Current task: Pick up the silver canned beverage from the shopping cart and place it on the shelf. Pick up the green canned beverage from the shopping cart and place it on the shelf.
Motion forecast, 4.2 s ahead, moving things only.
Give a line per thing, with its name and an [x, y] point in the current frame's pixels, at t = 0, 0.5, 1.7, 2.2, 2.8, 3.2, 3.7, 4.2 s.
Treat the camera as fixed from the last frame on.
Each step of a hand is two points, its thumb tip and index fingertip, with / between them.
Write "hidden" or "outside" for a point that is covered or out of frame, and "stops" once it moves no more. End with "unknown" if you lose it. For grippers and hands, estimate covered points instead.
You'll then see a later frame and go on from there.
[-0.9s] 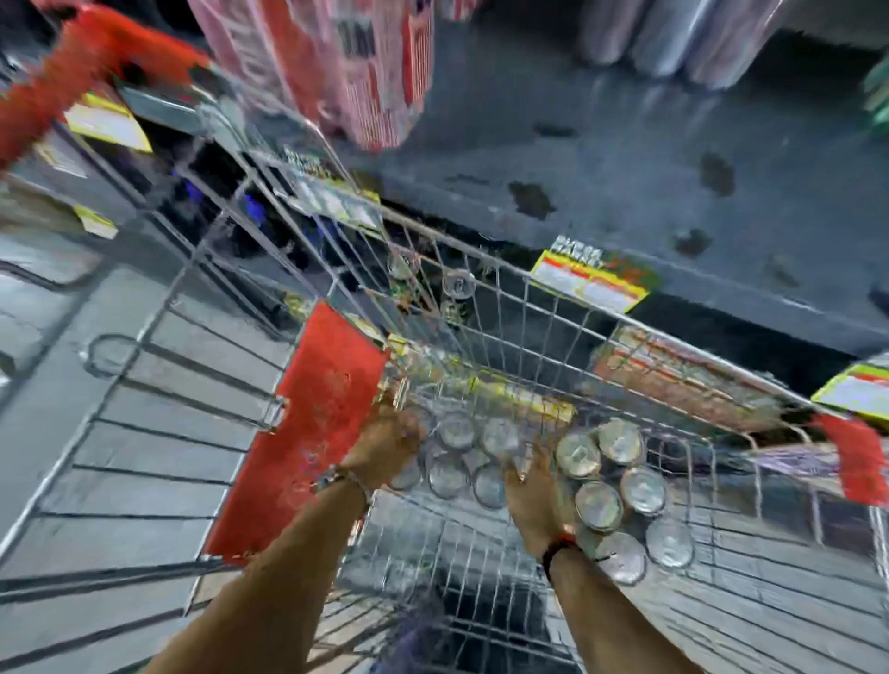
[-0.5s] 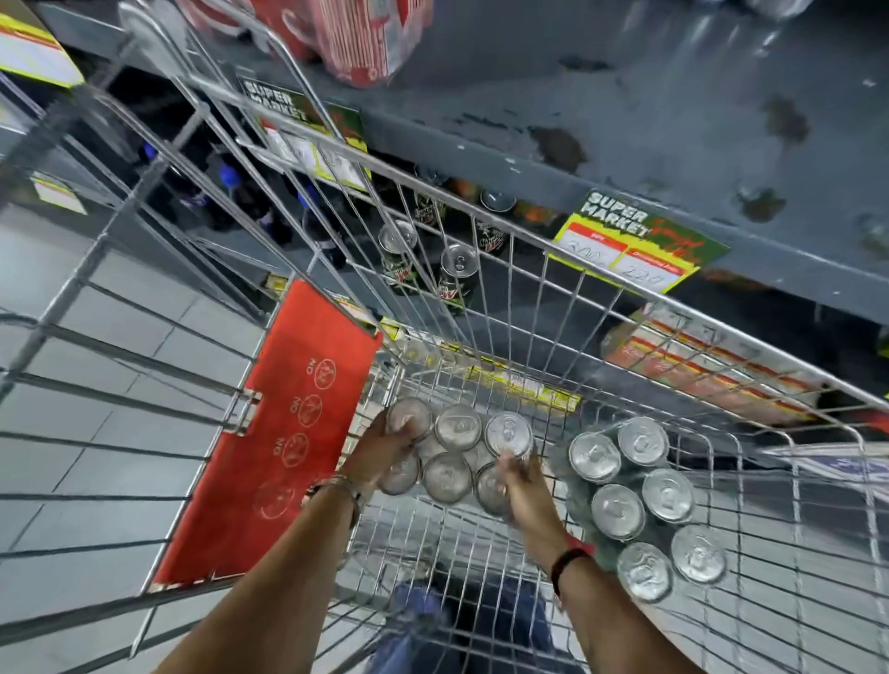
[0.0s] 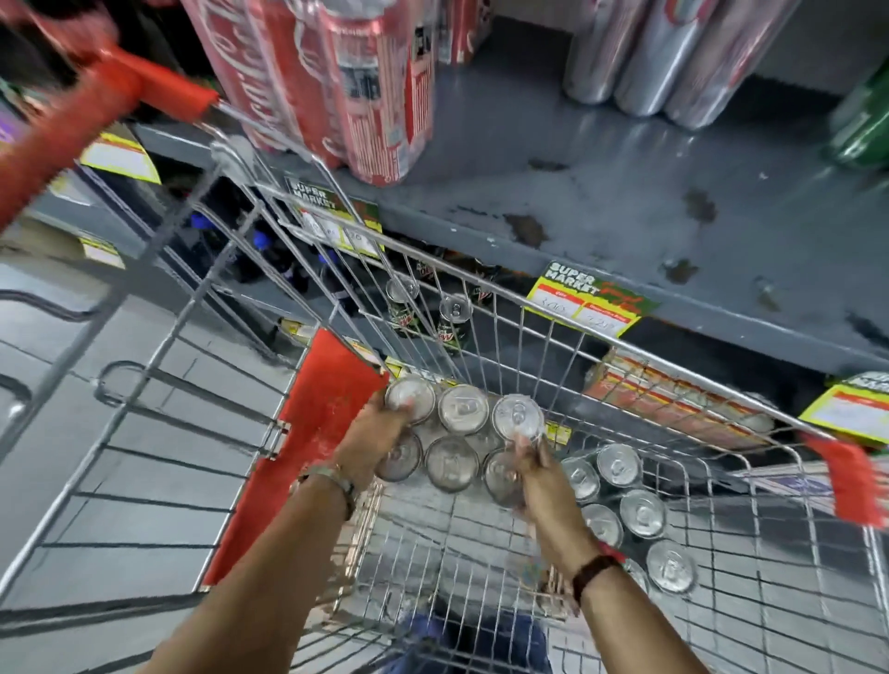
silver Diet Coke six-pack: [457, 436] [523, 273] [603, 92] stops
green can six-pack: [625, 517] [625, 517] [625, 517] [627, 523] [648, 521] outside outside outside
left hand: [415, 405]/[407, 395] [444, 142]/[447, 171] [555, 206]/[461, 167] [632, 459]/[595, 410] [623, 454]/[604, 438] [786, 331]/[782, 353] outside outside
right hand: [516, 432]/[509, 430] [678, 212]/[639, 253] [836, 317]/[784, 328] [646, 540]/[639, 572] [689, 539]/[680, 533] outside outside outside

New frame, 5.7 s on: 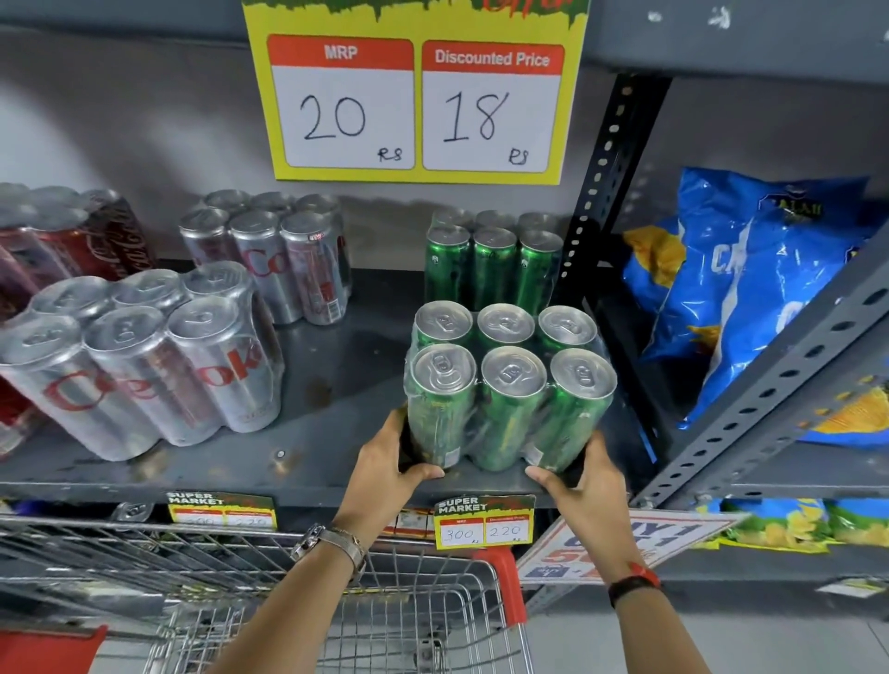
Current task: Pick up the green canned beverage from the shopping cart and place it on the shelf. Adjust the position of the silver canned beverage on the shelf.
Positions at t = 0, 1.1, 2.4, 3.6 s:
silver Diet Coke six-pack: [146, 361] [146, 361] [235, 373] [221, 372]
left hand: [442, 472]/[423, 414] [343, 460]/[309, 401] [183, 462]/[164, 405] [171, 467]/[149, 410]
right hand: [526, 470]/[560, 430] [526, 455]/[580, 427] [240, 465]/[305, 411] [232, 461]/[299, 418]

